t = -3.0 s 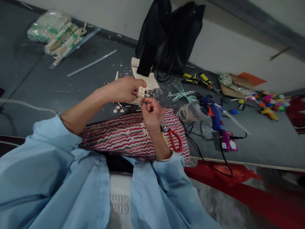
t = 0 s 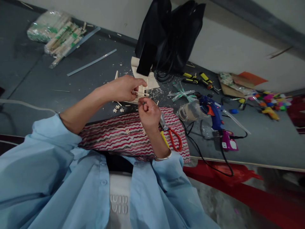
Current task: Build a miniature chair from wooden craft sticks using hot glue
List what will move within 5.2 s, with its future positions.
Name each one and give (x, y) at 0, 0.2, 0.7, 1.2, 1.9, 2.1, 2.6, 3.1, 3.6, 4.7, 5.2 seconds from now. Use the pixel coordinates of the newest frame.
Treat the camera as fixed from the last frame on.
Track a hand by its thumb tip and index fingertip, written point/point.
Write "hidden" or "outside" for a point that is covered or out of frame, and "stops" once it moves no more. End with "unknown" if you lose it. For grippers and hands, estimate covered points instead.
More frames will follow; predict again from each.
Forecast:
blue hot glue gun: (214, 113) (214, 113) (214, 113) (214, 113) (214, 113) (214, 113) (214, 113) (214, 113) (214, 113) (205, 118) (159, 116)
left hand: (132, 94)/(145, 86) (132, 94)/(144, 86) (130, 95)/(144, 86) (132, 94)/(145, 87) (132, 94)/(144, 88) (132, 94)/(144, 87) (133, 94)/(143, 89) (129, 94)/(143, 87) (131, 93)/(141, 89) (131, 95)/(130, 97) (131, 95)/(130, 97)
right hand: (140, 103)/(137, 101) (140, 103)/(137, 101) (141, 103)/(137, 101) (140, 103)/(137, 101) (141, 103)/(137, 101) (141, 102)/(137, 101) (137, 103)/(135, 103) (132, 104)/(133, 105) (176, 126)/(171, 131) (189, 126)/(185, 121) (151, 118)/(151, 117)

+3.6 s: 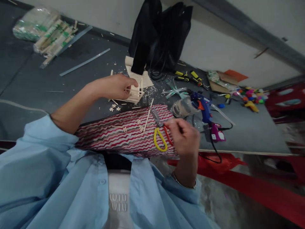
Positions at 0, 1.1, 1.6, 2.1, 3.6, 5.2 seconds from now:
blue hot glue gun: (204, 107) (196, 112) (155, 112) (144, 110) (142, 110) hidden
left hand: (127, 91)/(137, 87) (127, 94)/(126, 96) (127, 93)/(127, 95) (125, 94)/(127, 94) (125, 95)/(127, 94) (127, 92)/(135, 84)
right hand: (171, 120)/(167, 126) (182, 120)/(179, 116) (148, 114)/(148, 113) (138, 113)/(139, 106) (136, 112)/(138, 106) unknown

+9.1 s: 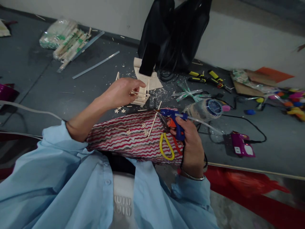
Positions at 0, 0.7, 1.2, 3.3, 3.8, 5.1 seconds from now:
miniature wooden stick chair: (136, 94) (136, 94) (135, 94) (130, 93) (130, 93) (136, 84)
blue hot glue gun: (176, 120) (176, 120) hidden (223, 109) (218, 108) (224, 113)
left hand: (135, 94)/(144, 87) (134, 93)/(143, 87) (134, 93)/(143, 87) (137, 121)/(136, 122) (125, 86)/(126, 87) (112, 64)/(125, 84)

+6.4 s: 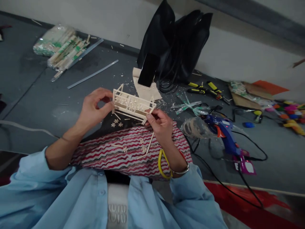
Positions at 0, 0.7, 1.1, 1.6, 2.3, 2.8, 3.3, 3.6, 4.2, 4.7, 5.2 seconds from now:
left hand: (114, 101)/(114, 100) (134, 111)/(142, 105) (132, 111)/(131, 113) (133, 110)/(130, 113) (132, 110)/(129, 113) stops
right hand: (146, 113)/(145, 112) (140, 112)/(140, 113) stops

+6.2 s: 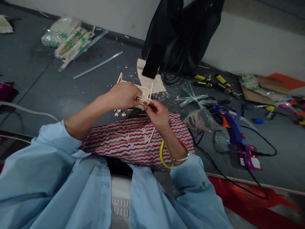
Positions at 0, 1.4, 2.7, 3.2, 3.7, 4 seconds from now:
small wooden flower piece: (127, 137) (127, 137) (130, 137) (118, 109) stops
small wooden flower pieces: (144, 131) (144, 131) (146, 138) (142, 129) (124, 118) (124, 118)
left hand: (135, 100)/(134, 102) (114, 111)/(116, 113) (129, 138)/(133, 137) (116, 109)/(119, 108) (111, 100)/(115, 101) (110, 97)/(109, 102)
right hand: (142, 103)/(143, 106) (161, 97)/(156, 101) (143, 139)/(142, 137) (140, 129)/(138, 131) (139, 132)/(137, 129) (142, 139)/(141, 139)

